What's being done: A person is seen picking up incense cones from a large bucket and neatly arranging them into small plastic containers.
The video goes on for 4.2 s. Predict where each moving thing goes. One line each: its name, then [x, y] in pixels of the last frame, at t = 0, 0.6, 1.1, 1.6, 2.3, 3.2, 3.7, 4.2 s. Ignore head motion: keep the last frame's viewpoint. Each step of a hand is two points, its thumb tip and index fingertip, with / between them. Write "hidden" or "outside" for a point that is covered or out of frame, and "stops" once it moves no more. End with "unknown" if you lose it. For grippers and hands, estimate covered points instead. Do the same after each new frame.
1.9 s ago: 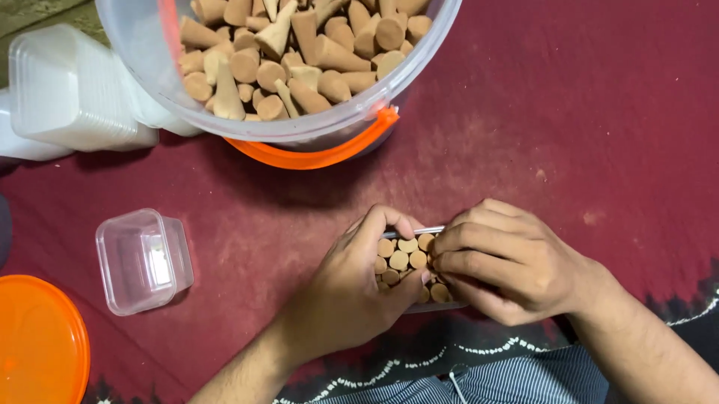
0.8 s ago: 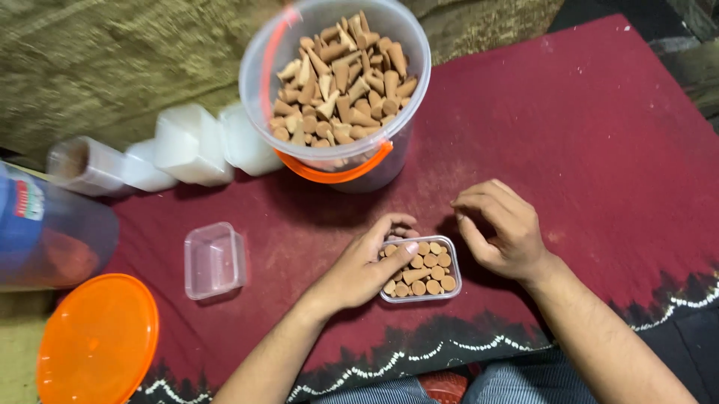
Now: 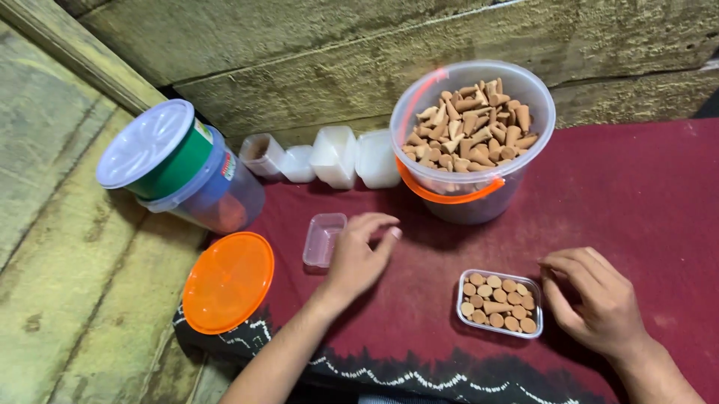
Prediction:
clear rectangular plastic lid: [379, 156] [379, 156] [376, 158] [361, 177] [497, 293] [501, 295] [498, 290] [496, 289]
left hand: [395, 231]/[399, 222] [371, 185]/[376, 181] [364, 180]/[374, 175] [350, 203]/[356, 211] [457, 281]/[457, 287] [482, 292]/[488, 262] [485, 298]/[488, 259] [488, 298]/[487, 263]
right hand: [547, 272]/[544, 264] [552, 268]/[549, 262] [551, 267]/[548, 260] [545, 268]/[543, 262] [502, 336]/[509, 275] [498, 333]/[515, 294] [499, 323]/[506, 274] [497, 319]/[499, 264]

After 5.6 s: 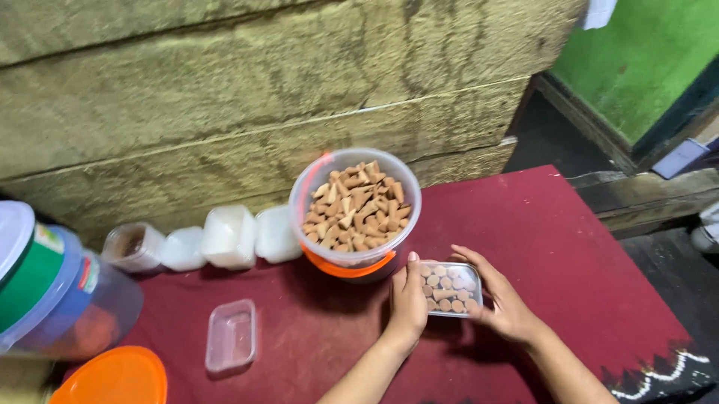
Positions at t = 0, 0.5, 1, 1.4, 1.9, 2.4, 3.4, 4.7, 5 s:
clear plastic container filled with incense cones: [446, 290] [451, 237] [441, 223] [454, 220] [454, 219] [470, 210] [450, 208] [462, 225] [474, 209]
clear rectangular plastic lid: [446, 287] [452, 233] [441, 217] [454, 213] [454, 212] [469, 203] [450, 201] [462, 218] [474, 202]
left hand: [412, 253]/[443, 268] [418, 216]/[406, 211] [418, 211]/[422, 200] [428, 198]/[429, 190] [431, 201]/[440, 190] [484, 220]/[440, 189] [430, 206]/[423, 196] [445, 202]/[463, 201] [480, 215]/[441, 187]
right hand: [468, 309]/[454, 250] [468, 207]/[456, 209] [462, 207]/[455, 202] [458, 219]/[463, 190] [452, 232]/[472, 195] [483, 205]/[499, 198] [456, 219]/[468, 195] [481, 204]/[474, 200] [495, 198]/[501, 193]

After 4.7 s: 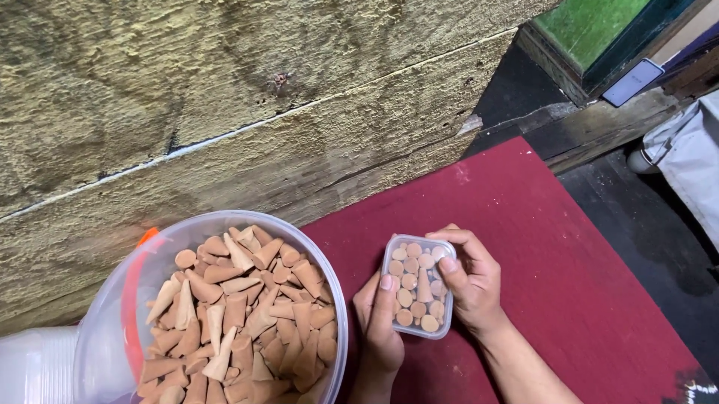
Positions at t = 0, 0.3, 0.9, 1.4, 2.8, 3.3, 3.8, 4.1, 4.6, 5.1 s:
clear plastic container filled with incense cones: [418, 287] [433, 258] [412, 263] [407, 265] [400, 262] [406, 276] [406, 288] [420, 266] [414, 256] [418, 271]
clear rectangular plastic lid: [418, 285] [433, 256] [412, 261] [407, 263] [400, 260] [406, 275] [406, 286] [420, 264] [406, 253] [411, 261]
left hand: [388, 275]/[415, 251] [447, 301]/[379, 233] [394, 272]/[376, 238] [395, 268]/[382, 241] [392, 274]/[364, 243] [379, 272]/[378, 236] [377, 273]/[385, 239] [438, 307]/[377, 236] [408, 291]/[381, 251] [390, 288]/[376, 252]
right hand: [443, 257]/[431, 240] [463, 245]/[469, 225] [409, 285]/[430, 233] [420, 277]/[427, 242] [419, 275]/[442, 270] [403, 323]/[419, 230] [423, 290]/[423, 254] [446, 266]/[451, 245] [428, 282]/[446, 226] [434, 280]/[435, 229]

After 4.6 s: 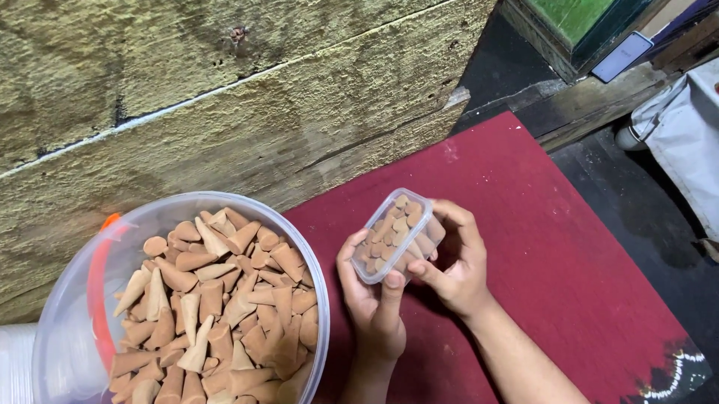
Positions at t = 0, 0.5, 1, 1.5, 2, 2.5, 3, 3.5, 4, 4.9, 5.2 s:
clear plastic container filled with incense cones: [400, 238] [404, 253] [402, 255] [389, 249] [388, 234] [391, 211] [386, 200] [383, 198] [393, 199] [363, 200] [367, 197]
clear rectangular plastic lid: [392, 235] [398, 243] [398, 241] [381, 230] [387, 231] [390, 209] [385, 198] [382, 196] [392, 197] [363, 197] [366, 194]
left hand: [394, 273]/[366, 233] [376, 271]/[362, 235] [359, 272]/[374, 240] [334, 261]/[357, 242] [360, 259]/[355, 227] [377, 253]/[351, 223] [388, 251]/[360, 217] [393, 250]/[359, 218] [377, 248]/[381, 224] [374, 243]/[340, 219] [383, 245]/[343, 221]
right hand: [415, 264]/[433, 206] [421, 262]/[422, 209] [446, 261]/[426, 216] [384, 288]/[416, 209] [403, 273]/[418, 222] [394, 252]/[421, 235] [407, 232]/[412, 224] [394, 244]/[406, 220] [389, 247]/[415, 225] [394, 245]/[386, 222] [395, 249]/[394, 201]

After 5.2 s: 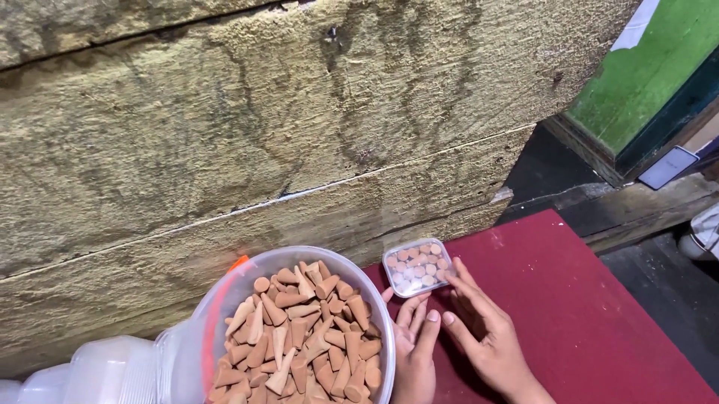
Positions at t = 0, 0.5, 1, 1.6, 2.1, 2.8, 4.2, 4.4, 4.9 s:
empty clear plastic container: [103, 373] [103, 373] [103, 373] [103, 373] [103, 373] [100, 362] outside outside outside
left hand: [432, 313]/[396, 288] [436, 313]/[399, 288] [441, 321]/[431, 308] outside [121, 396]/[53, 377] [106, 388]/[50, 367] outside outside outside
right hand: [444, 317]/[444, 274] [455, 309]/[456, 281] [465, 298]/[465, 280] [453, 296]/[450, 283] [441, 302]/[434, 297] outside/[372, 384] outside/[382, 385] outside/[383, 367] outside/[385, 334]

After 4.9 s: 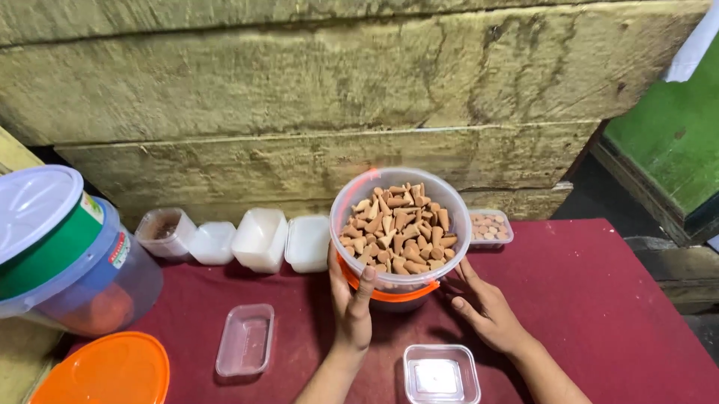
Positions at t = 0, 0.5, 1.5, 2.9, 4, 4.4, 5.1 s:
empty clear plastic container: [440, 375] [440, 375] [441, 376] [292, 348] stops
large clear bucket of incense cones with orange handle: [400, 233] [399, 233] [385, 240] [382, 235] [387, 234] [388, 235] [395, 233]
left hand: [370, 269]/[341, 226] [375, 285]/[331, 244] [361, 296]/[321, 252] [363, 323]/[323, 282] [365, 289]/[326, 257] [363, 291]/[320, 256] [415, 299]/[376, 269]
right hand: [453, 298]/[458, 250] [446, 301]/[454, 251] outside/[417, 347] [274, 370]/[266, 323] [408, 225]/[408, 210] [466, 314]/[466, 306] [477, 315]/[480, 289]

